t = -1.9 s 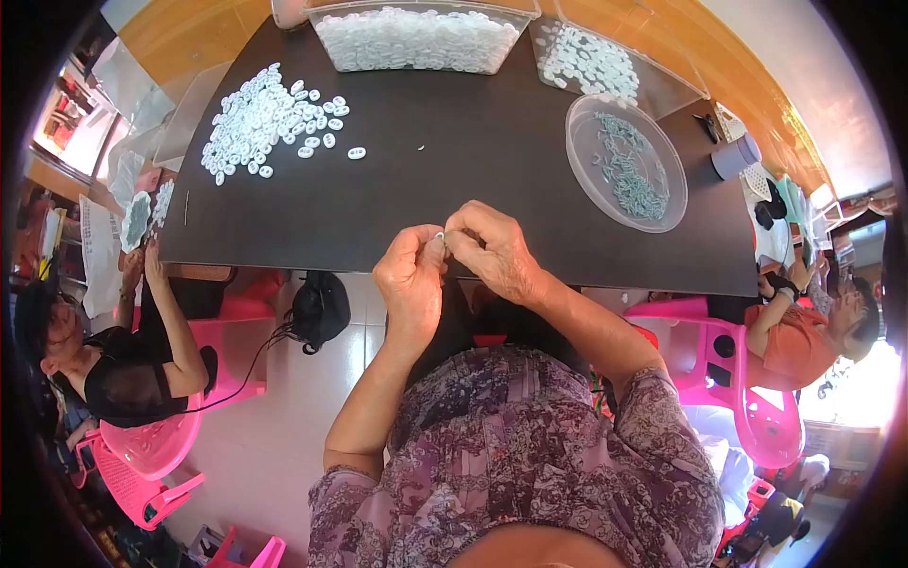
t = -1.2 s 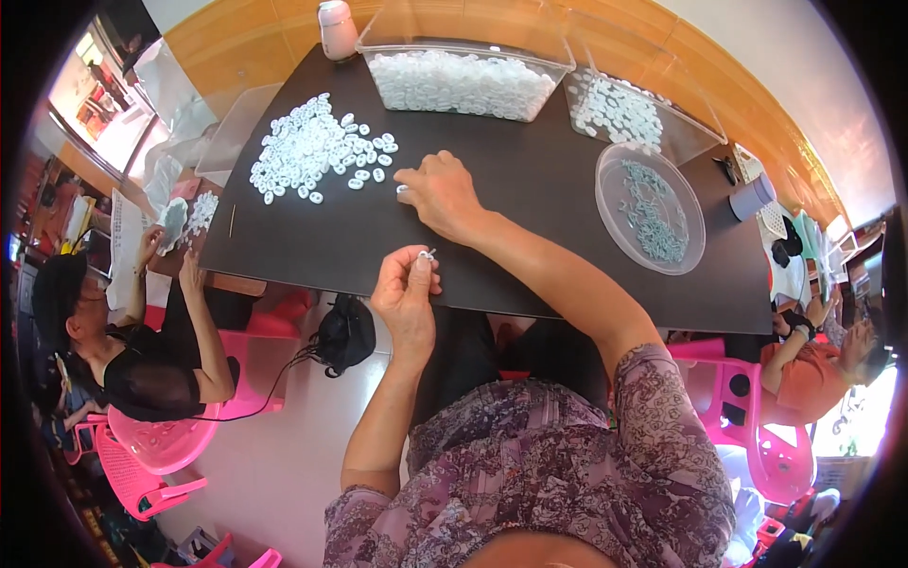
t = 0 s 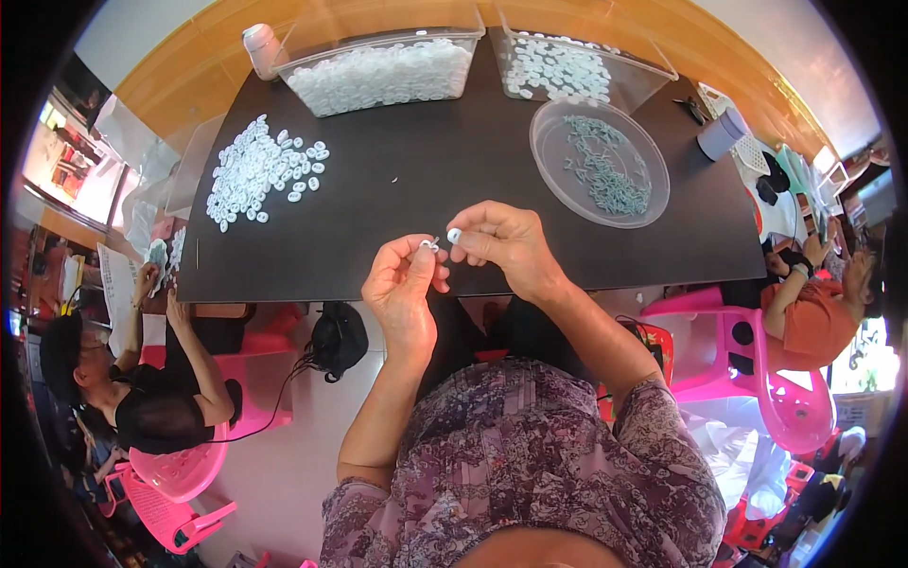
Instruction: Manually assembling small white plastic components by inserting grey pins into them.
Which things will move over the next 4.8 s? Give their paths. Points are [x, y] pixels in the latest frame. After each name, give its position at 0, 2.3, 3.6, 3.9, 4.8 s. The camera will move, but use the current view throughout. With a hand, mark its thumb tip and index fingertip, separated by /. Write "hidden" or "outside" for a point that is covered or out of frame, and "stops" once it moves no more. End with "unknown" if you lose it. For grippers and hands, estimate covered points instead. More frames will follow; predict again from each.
white plastic piece with grey pins: [428, 246] hidden [466, 258] stops
white oval two-hole piece: [454, 236] [488, 238] [475, 251] stops
right hand: [462, 239]/[453, 233] [492, 238]/[483, 229] [485, 253]/[477, 242] stops

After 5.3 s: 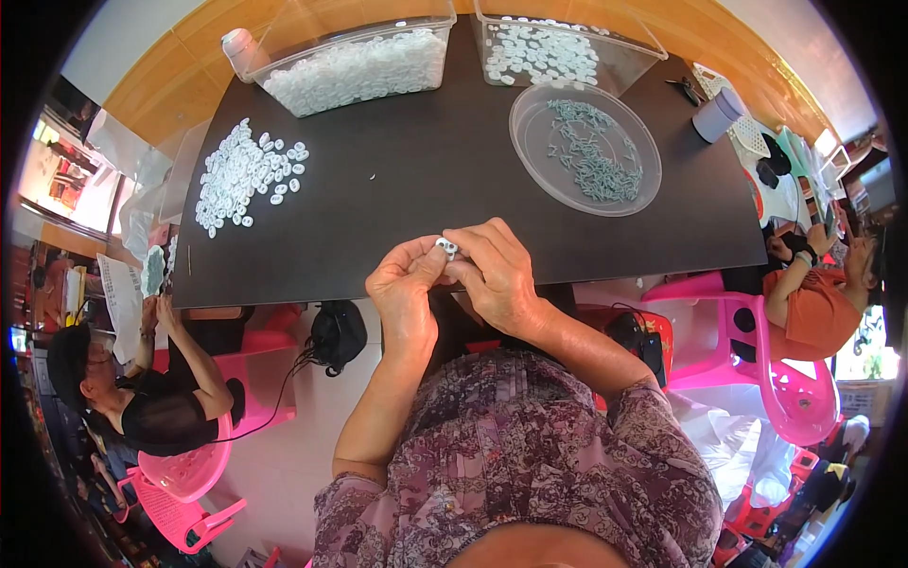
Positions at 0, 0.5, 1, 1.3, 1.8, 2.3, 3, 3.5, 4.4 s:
white plastic piece with grey pins: [447, 251] [446, 253] [444, 257] [443, 258] [436, 264] [432, 265] [427, 270] [423, 287] [477, 178]
white oval two-hole piece: [447, 246] [444, 249] [444, 253] [443, 254] [436, 260] [432, 260] [427, 264] [423, 283] [476, 176]
left hand: [436, 245]/[440, 242] [435, 250]/[438, 243] [434, 252]/[435, 242] [434, 258]/[431, 237] [426, 265]/[427, 245] [417, 267]/[422, 255] [412, 279]/[417, 259] [418, 297]/[415, 275] [411, 234]/[408, 216]
right hand: [457, 260]/[452, 232] [452, 259]/[452, 236] [447, 264]/[450, 239] [443, 269]/[446, 240] [439, 273]/[442, 247] [433, 274]/[438, 249] [426, 274]/[433, 253] [420, 290]/[428, 265] [484, 182]/[485, 172]

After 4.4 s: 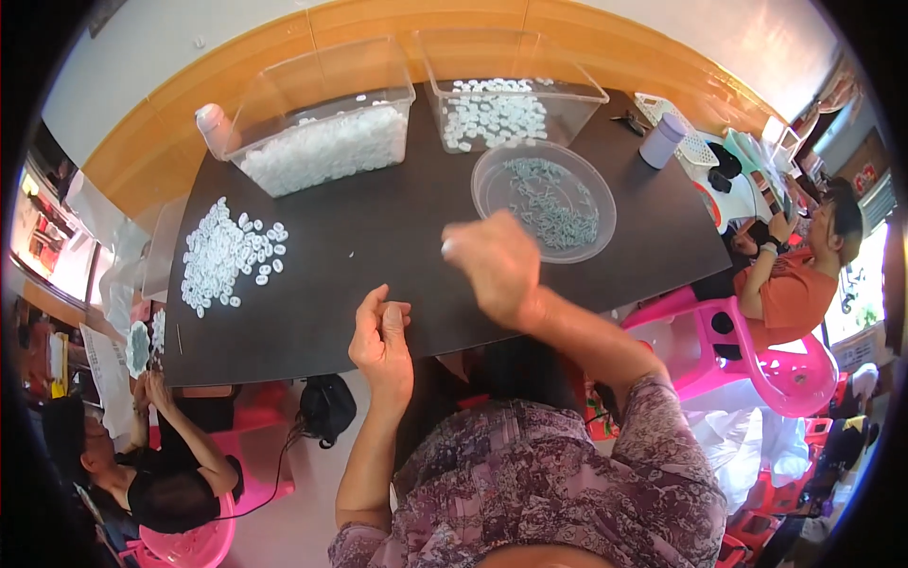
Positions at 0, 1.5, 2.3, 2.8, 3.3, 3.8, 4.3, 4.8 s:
left hand: [393, 306]/[388, 289] [379, 300]/[381, 290] [292, 252]/[284, 234] [263, 245]/[261, 230] [266, 233]/[268, 217] [270, 237]/[263, 215] [228, 206]/[222, 204] [254, 145]/[240, 149]
right hand: [454, 251]/[455, 243] [614, 188]/[620, 191] [520, 162]/[519, 156] [511, 182]/[510, 179] [511, 192]/[510, 188] [506, 195]/[504, 191] [455, 113]/[453, 107] [393, 69]/[379, 37]

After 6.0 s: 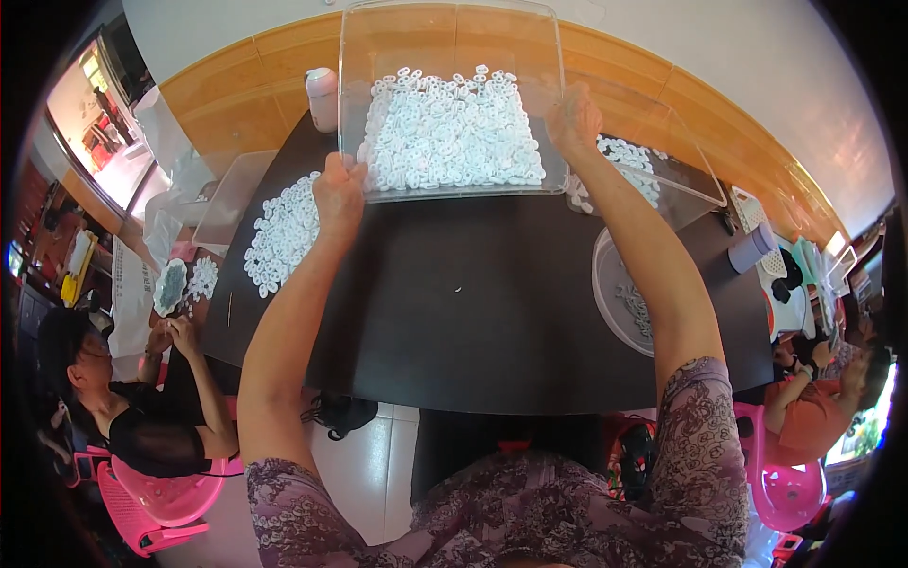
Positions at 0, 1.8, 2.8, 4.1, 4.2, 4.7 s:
large clear bin of white pieces: [451, 106] [449, 113] [453, 126] [450, 139] stops
left hand: [360, 166]/[350, 168] [360, 175]/[358, 163] [365, 180]/[360, 166] [363, 188]/[358, 173] stops
right hand: [542, 98]/[567, 102] [392, 194]/[394, 174] [419, 204]/[424, 186] [434, 221]/[442, 205] [436, 223]/[443, 207] [445, 230]/[450, 213]

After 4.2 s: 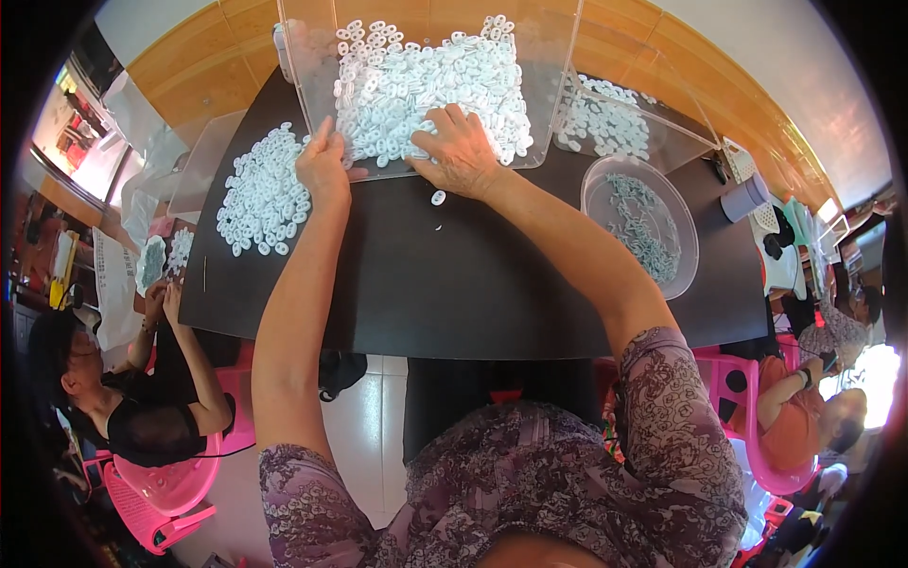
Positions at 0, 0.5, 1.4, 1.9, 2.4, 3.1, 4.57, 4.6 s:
heap of white oval pieces: hidden hidden [457, 190] [453, 207] [463, 202] [463, 202] [470, 207] [471, 207]
right hand: [415, 162]/[422, 145] [425, 169]/[429, 151] [443, 197]/[439, 174] [445, 188]/[442, 163] [435, 119]/[454, 89] [436, 136]/[450, 117] [409, 159]/[421, 145] [411, 161]/[423, 147]

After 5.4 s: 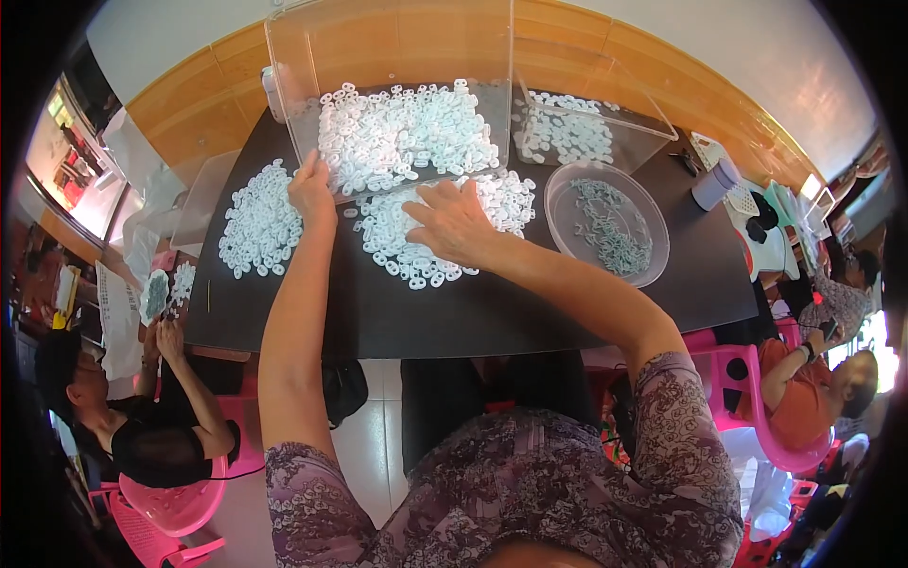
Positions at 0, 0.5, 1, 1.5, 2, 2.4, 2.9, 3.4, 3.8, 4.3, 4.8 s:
large clear bin of white pieces: [397, 99] [388, 99] [390, 88] [396, 100] [403, 113] stops
left hand: [323, 163]/[313, 152] [316, 154]/[310, 146] [314, 144]/[312, 144] [312, 127]/[306, 136] [313, 100]/[305, 124] [316, 153]/[310, 146] [451, 313]/[473, 297] [470, 298]/[481, 291] [476, 273]/[478, 273] [489, 275]/[488, 278] [484, 276]/[490, 272]
right hand: [411, 236]/[414, 215] [428, 248]/[420, 222] [431, 245]/[425, 223] [453, 241]/[449, 222] [507, 234]/[502, 221] [493, 289]/[491, 281] [537, 311]/[537, 302] [556, 321]/[556, 311] [571, 314]/[571, 304] [608, 276]/[608, 269] [584, 232]/[582, 230]

